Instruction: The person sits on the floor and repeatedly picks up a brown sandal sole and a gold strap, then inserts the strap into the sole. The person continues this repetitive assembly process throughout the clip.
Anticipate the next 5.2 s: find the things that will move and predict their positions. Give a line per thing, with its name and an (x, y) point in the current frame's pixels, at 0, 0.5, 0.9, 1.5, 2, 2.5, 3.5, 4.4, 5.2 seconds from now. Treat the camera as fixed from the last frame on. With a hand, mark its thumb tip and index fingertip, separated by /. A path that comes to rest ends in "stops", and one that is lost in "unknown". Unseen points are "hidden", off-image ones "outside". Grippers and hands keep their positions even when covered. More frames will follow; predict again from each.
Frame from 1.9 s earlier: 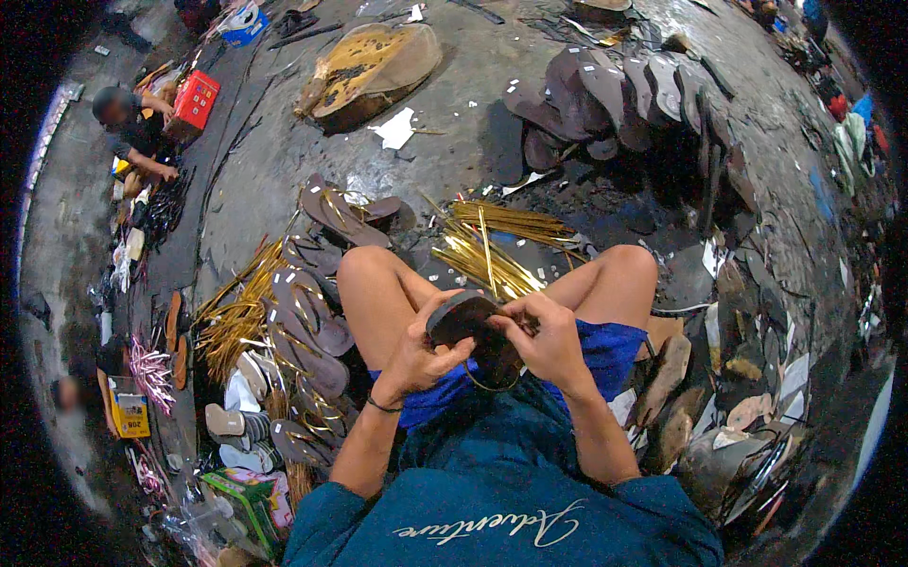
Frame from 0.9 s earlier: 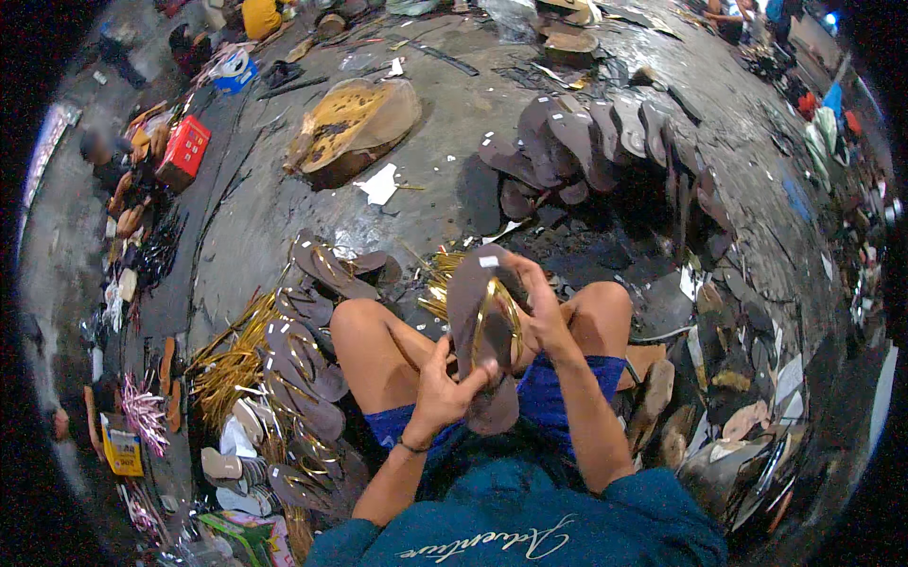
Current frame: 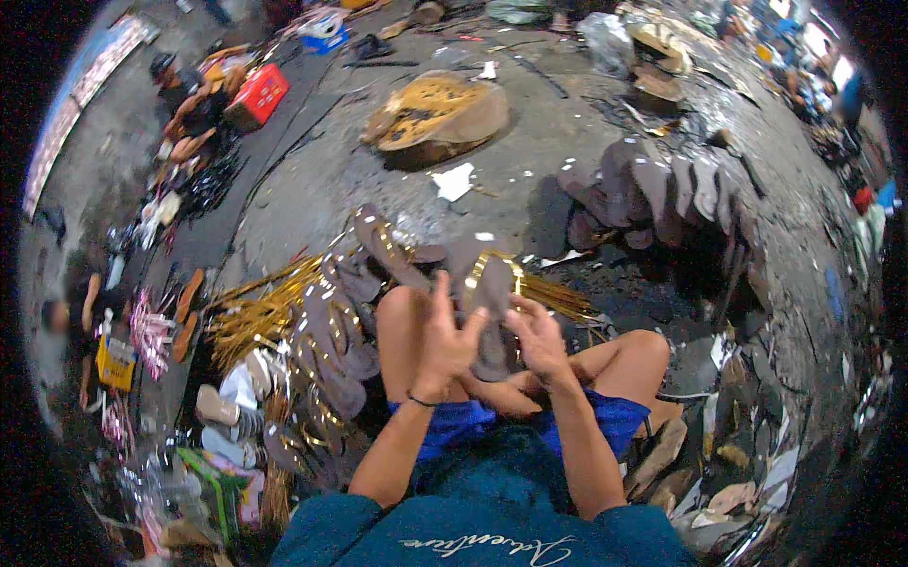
brown sandal with gold strap: (485, 301) (424, 265) stops
brown sandal sole: hidden (556, 217) (542, 217) (427, 358) (425, 367) (427, 360) (427, 360) (427, 360) (432, 368)
gold sandal strap: hidden hidden hidden hidden (522, 306) (514, 306) (552, 297) (548, 318) (536, 355)
left hand: (477, 314)/(437, 275) (492, 249)/(478, 230) (509, 259)/(506, 252) (409, 323)/(386, 303) (472, 336)/(464, 316) (507, 270)/(500, 244) (501, 296)/(491, 289) (513, 301)/(511, 285) (434, 352)/(403, 323)
right hand: (512, 313)/(512, 300) (534, 255)/(550, 243) (525, 260)/(543, 254) (524, 332)/(535, 326) (529, 324)/(534, 322) (520, 332)/(517, 327) (567, 317)/(567, 311) (533, 362)/(529, 349) (511, 358)/(514, 343)

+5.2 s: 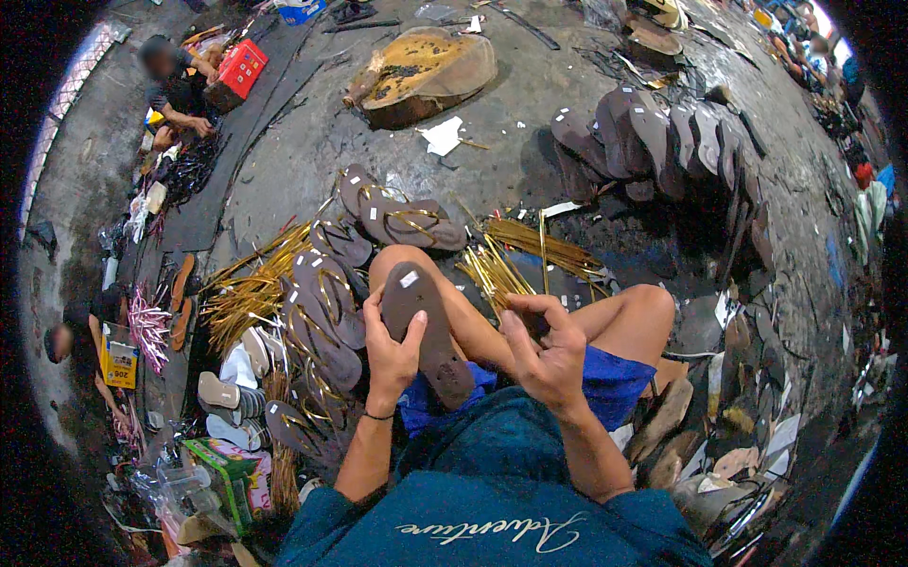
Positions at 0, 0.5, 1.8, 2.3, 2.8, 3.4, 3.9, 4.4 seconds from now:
brown sandal sole: (427, 333) (451, 324) (455, 324) (449, 327) (454, 337) (447, 328) (469, 343) (502, 350)
gold sandal strap: (536, 315) (494, 317) (490, 322) (485, 324) (487, 335) (475, 324) (500, 338) (503, 332)
left hand: (428, 316)/(394, 287) (458, 330)/(446, 304) (455, 337)/(458, 312) (458, 336)/(449, 312) (464, 343)/(458, 323) (446, 340)/(447, 313) (469, 354)/(463, 335) (485, 335)/(489, 317)
right hand: (510, 319)/(512, 302) (484, 326)/(488, 309) (484, 343)/(481, 326) (484, 336)/(489, 322) (490, 347)/(497, 327) (479, 331)/(479, 315) (509, 351)/(508, 335) (523, 360)/(523, 340)

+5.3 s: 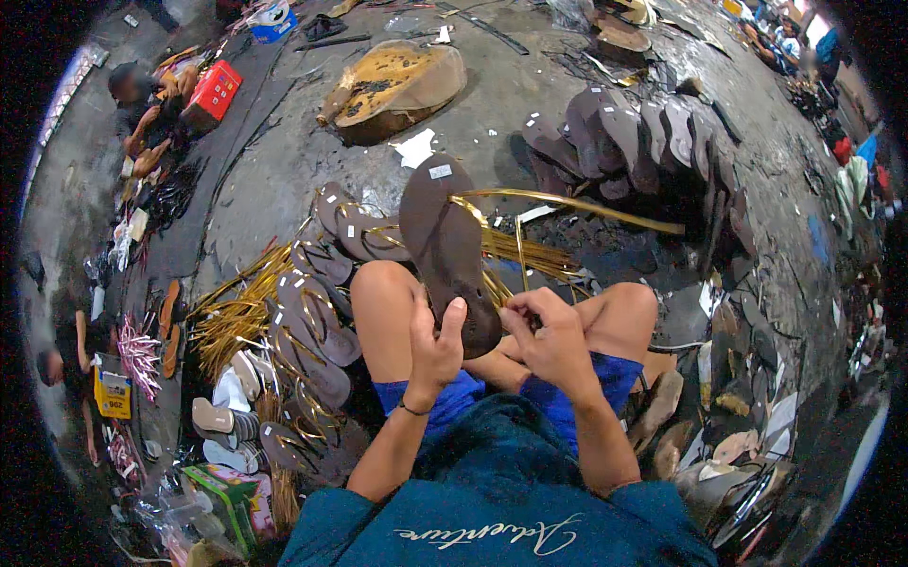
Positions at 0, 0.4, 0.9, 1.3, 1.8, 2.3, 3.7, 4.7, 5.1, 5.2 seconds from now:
brown sandal sole: (448, 255) (465, 250) (466, 273) (474, 311) (467, 353) (439, 359) (495, 316) (451, 287) (301, 260) hidden
gold sandal strap: (490, 201) (506, 212) (499, 211) (519, 315) (485, 367) (486, 397) (509, 272) (469, 246) hidden hidden
left hand: (456, 302)/(450, 281) (475, 305)/(463, 285) (463, 310)/(464, 284) (453, 365)/(444, 319) (464, 353)/(454, 329) (468, 373)/(465, 341) (481, 352)/(475, 322) (434, 299)/(419, 268) (350, 244)/(327, 222) (427, 224)/(415, 207)
right hand: (510, 312)/(513, 305) (499, 305)/(510, 303) (501, 310)/(491, 300) (553, 273)/(545, 260) (502, 345)/(506, 333) (491, 365)/(500, 360) (513, 255)/(513, 233) (487, 236)/(494, 212) (584, 165)/(595, 150) (588, 162)/(599, 146)

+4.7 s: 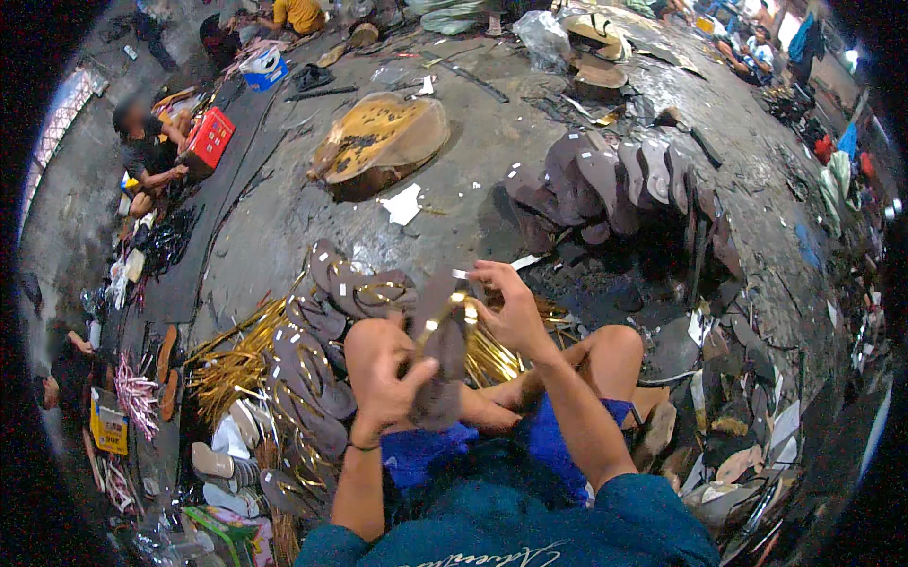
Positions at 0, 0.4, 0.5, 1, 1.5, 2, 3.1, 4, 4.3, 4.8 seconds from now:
brown sandal sole: (440, 347) (296, 323) hidden hidden hidden hidden hidden hidden hidden hidden
brown sandal sole: (567, 181) (569, 174) (564, 171) (455, 230) (391, 395) (387, 393) (387, 393) (398, 403) (408, 386) (426, 378)
gold sandal strap: hidden hidden hidden hidden (477, 337) (482, 299) (475, 348) (439, 357) (434, 371) (456, 367)
left hand: (422, 361)/(407, 332) (342, 308)/(319, 286) (414, 287)/(402, 270) (460, 235)/(437, 224) (382, 395)/(344, 369) (445, 316)/(434, 296) (448, 295)/(445, 277) (394, 378)/(358, 347) (410, 383)/(387, 357) (430, 395)/(419, 367)
right hand: (471, 298)/(477, 274) (565, 215)/(575, 198) (569, 211)/(579, 194) (483, 284)/(496, 254) (488, 352)/(494, 343) (481, 309)/(481, 311) (481, 343)/(474, 327) (439, 367)/(439, 355) (431, 378)/(434, 365) (464, 384)/(465, 371)

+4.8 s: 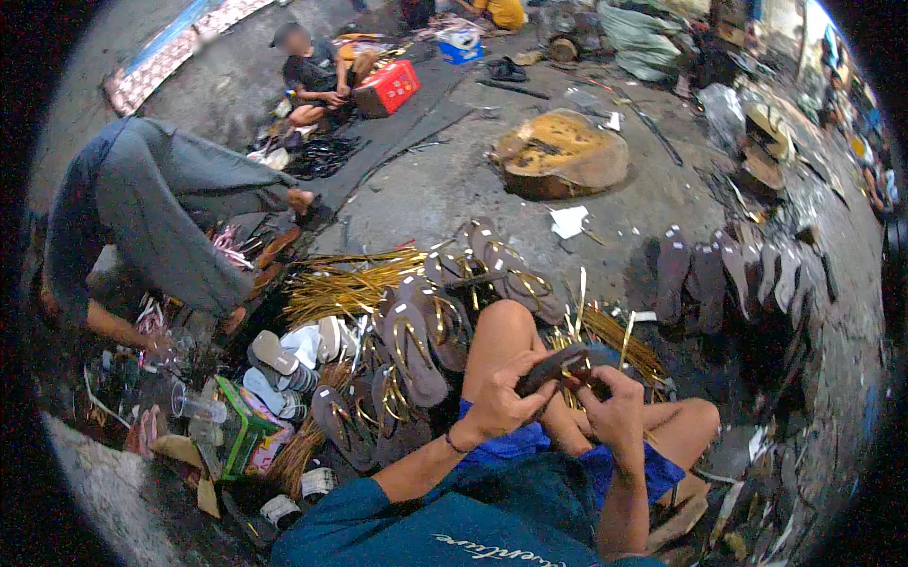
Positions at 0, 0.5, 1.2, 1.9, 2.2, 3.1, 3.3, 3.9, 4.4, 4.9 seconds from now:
brown sandal sole: (553, 369) (541, 385) (557, 407) (557, 340) (579, 328) (578, 343) (583, 347) (585, 361) (558, 368) (564, 383)
gold sandal strap: (579, 371) (575, 381) (587, 412) (602, 302) (626, 300) (619, 314) (607, 297) (638, 351) (583, 396) (595, 385)
left hand: (550, 384)/(554, 356) (544, 391)/(556, 367) (553, 416)/(561, 399) (563, 378)/(560, 355) (577, 376)/(578, 341) (576, 381)/(576, 350) (571, 381)/(577, 356) (557, 405)/(567, 361) (552, 358)/(548, 330) (568, 399)/(580, 357)
right hand: (579, 388)/(584, 378) (564, 393)/(571, 384) (564, 425)/(575, 412) (626, 378)/(630, 375) (605, 387)/(611, 384) (593, 392)/(599, 385) (602, 391)/(594, 380) (639, 371)/(651, 351) (604, 384)/(610, 371) (596, 398)/(605, 393)

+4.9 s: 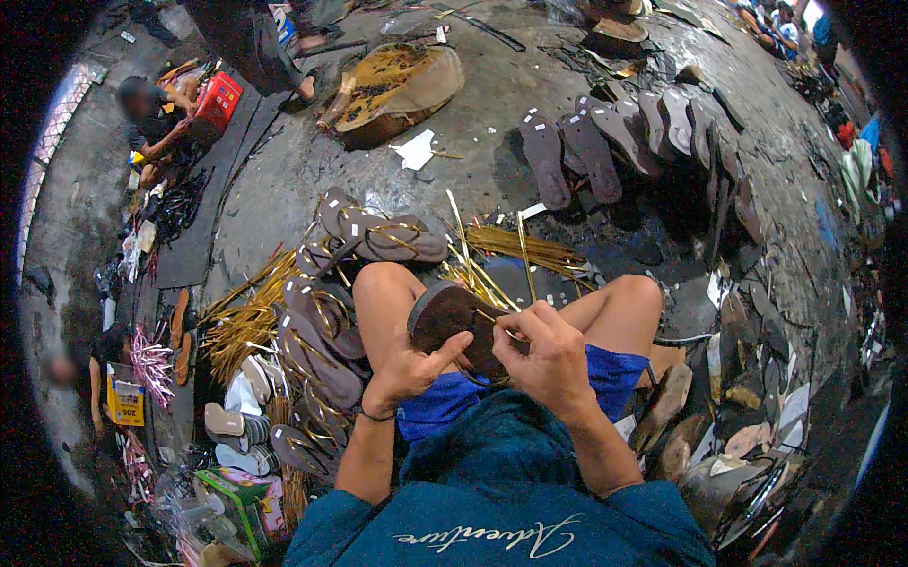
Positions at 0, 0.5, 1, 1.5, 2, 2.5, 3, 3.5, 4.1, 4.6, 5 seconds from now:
brown sandal sole: (461, 326) (458, 326) (431, 284) (510, 324) (469, 282) (335, 239) (308, 263) stops
gold sandal strap: (490, 319) (494, 323) (465, 271) (522, 278) (466, 234) (330, 215) hidden hidden hidden hidden hidden
brown sandal sole: (545, 159) (545, 159) (545, 159) (545, 159) (545, 159) (545, 159) (512, 172) (449, 226) (412, 331) (424, 341) (424, 341)
gold sandal strap: hidden hidden hidden hidden hidden hidden hidden hidden (486, 279) (464, 294) (479, 304)
left hand: (469, 345)/(462, 295) (471, 343)/(466, 296) (425, 307)/(411, 276) (473, 354)/(493, 348) (464, 297)/(463, 274) (329, 252)/(287, 240) (500, 218)/(484, 204) (461, 285)/(454, 274) (417, 374)/(367, 342) (425, 233)/(415, 209) (457, 258)/(450, 232)
right hand: (498, 332)/(505, 323) (495, 332)/(502, 324) (513, 304)/(524, 268) (535, 255)/(527, 244) (496, 310)/(487, 303) (535, 213)/(548, 210) (534, 219)/(532, 215) (477, 289)/(486, 275) (496, 286)/(503, 283) (479, 318)/(475, 312) (477, 308)/(473, 292)

